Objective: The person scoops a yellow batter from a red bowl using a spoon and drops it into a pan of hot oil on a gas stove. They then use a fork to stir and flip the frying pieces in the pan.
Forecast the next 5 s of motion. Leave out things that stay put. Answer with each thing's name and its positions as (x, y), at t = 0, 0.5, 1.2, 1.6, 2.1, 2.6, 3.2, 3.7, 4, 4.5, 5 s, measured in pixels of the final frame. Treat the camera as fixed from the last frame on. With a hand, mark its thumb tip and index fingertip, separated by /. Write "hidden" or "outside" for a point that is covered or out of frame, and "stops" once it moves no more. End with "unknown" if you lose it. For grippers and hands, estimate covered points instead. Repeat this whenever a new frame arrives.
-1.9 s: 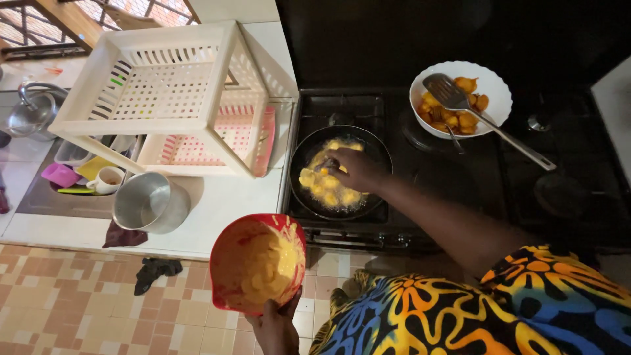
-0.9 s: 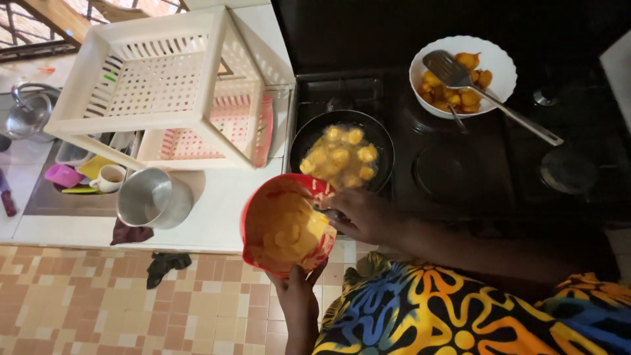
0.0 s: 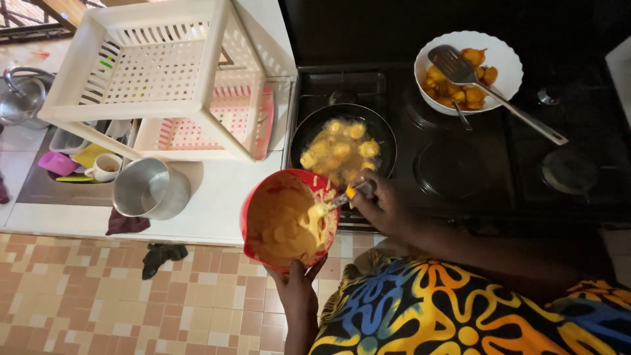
red bowl of batter: (290, 221) (293, 223) (288, 225) (290, 227) (292, 227) (289, 225) (289, 224) (286, 223) (284, 219) (271, 234) (270, 242)
batter-coated fork with dark handle: (338, 201) (337, 210) (333, 215) (338, 221) (341, 218) (338, 219) (334, 219) (326, 185) (337, 118) (327, 113) (327, 117)
left hand: (298, 263)/(264, 245) (303, 263)/(264, 246) (300, 269)/(265, 250) (302, 270)/(266, 250) (305, 271)/(269, 253) (303, 269)/(265, 249) (303, 268)/(263, 249) (299, 266)/(262, 251) (295, 259)/(264, 246) (287, 269)/(258, 263) (287, 278)/(257, 268)
right hand: (355, 193)/(351, 190) (344, 196)/(352, 203) (348, 208)/(342, 204) (351, 204)/(352, 210) (354, 201)/(354, 203) (351, 201)/(351, 210) (346, 208)/(344, 212) (357, 162)/(351, 170) (358, 103)/(355, 111) (329, 111)/(326, 108) (330, 121)/(322, 118)

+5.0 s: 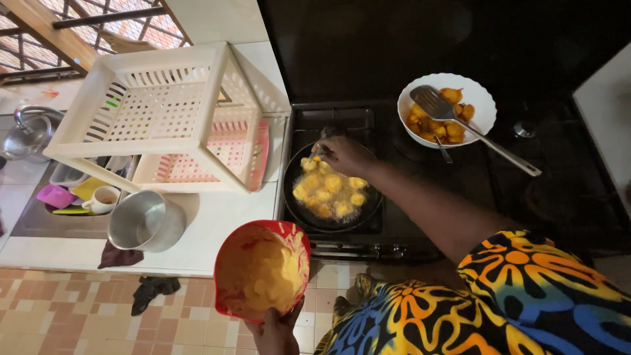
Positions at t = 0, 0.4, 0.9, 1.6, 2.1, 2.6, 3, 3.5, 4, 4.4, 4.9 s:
red bowl of batter: (261, 271) (262, 273) (267, 267) (288, 244) (294, 242) (295, 241) (288, 245) (290, 249) (299, 242) (289, 246) (271, 260)
batter-coated fork with dark handle: (317, 150) (322, 156) (327, 144) (334, 231) (336, 232) (344, 229) (344, 239) (337, 236) (365, 192) (376, 168) (381, 149)
left hand: (278, 308)/(249, 298) (277, 311)/(249, 301) (279, 307)/(251, 294) (296, 288)/(256, 267) (302, 288)/(265, 261) (303, 286)/(262, 266) (299, 292)/(254, 270) (299, 294)/(262, 277) (305, 287)/(277, 266) (300, 288)/(272, 273) (286, 299)/(261, 288)
right hand: (320, 154)/(313, 151) (325, 159)/(317, 153) (341, 145)/(337, 139) (345, 242)/(341, 228) (341, 237)/(347, 237) (349, 230)/(353, 234) (357, 229)/(356, 232) (364, 220)/(363, 221) (396, 179)/(390, 188) (402, 156)/(400, 161) (402, 137)/(400, 145)

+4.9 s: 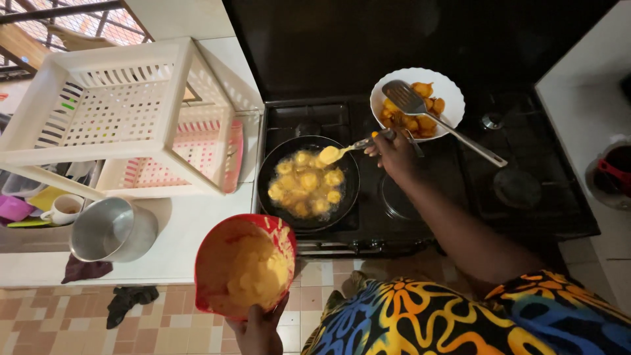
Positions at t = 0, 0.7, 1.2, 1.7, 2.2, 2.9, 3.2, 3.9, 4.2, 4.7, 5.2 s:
red bowl of batter: (246, 266) (243, 270) (244, 271) (245, 270) (258, 261) (256, 256) stops
batter-coated fork with dark handle: (355, 147) (335, 171) (346, 191) (339, 193) (315, 213) (311, 242) (305, 255) (309, 247) (309, 246) (299, 251) (308, 239)
left hand: (261, 306)/(236, 297) (259, 311)/(229, 298) (259, 310)/(230, 301) (259, 304)/(235, 300) (267, 308)/(237, 289) (265, 300)/(231, 282) (265, 301)/(235, 283) (267, 301)/(234, 280) (268, 304)/(233, 281) (266, 300)/(238, 280) (269, 305)/(230, 281)
right hand: (375, 135)/(374, 143) (344, 168)/(344, 163) (348, 193)/(342, 189) (341, 201)/(332, 193) (337, 203)/(334, 197) (326, 229)/(321, 219) (317, 257)/(315, 256) (311, 257)/(309, 244) (319, 237)/(318, 214) (310, 261)/(308, 255) (309, 244)/(313, 247)

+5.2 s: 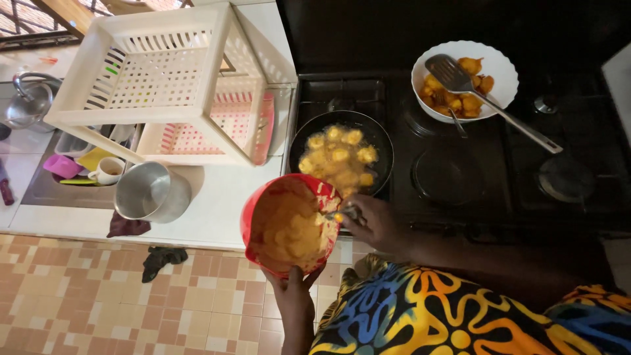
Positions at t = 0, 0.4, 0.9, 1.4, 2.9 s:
red bowl of batter: (291, 225) (292, 227) (276, 238) (267, 245) (208, 215)
batter-coated fork with dark handle: (333, 215) (335, 212) (305, 246) (306, 219) (225, 211)
left hand: (299, 272)/(262, 246) (297, 269)/(261, 247) (286, 279)/(254, 264) (305, 280)/(291, 287) (239, 250)/(257, 247)
right hand: (342, 216)/(345, 220) (349, 214)/(348, 209) (341, 257)/(323, 256) (329, 234)/(314, 225) (429, 241)/(422, 229)

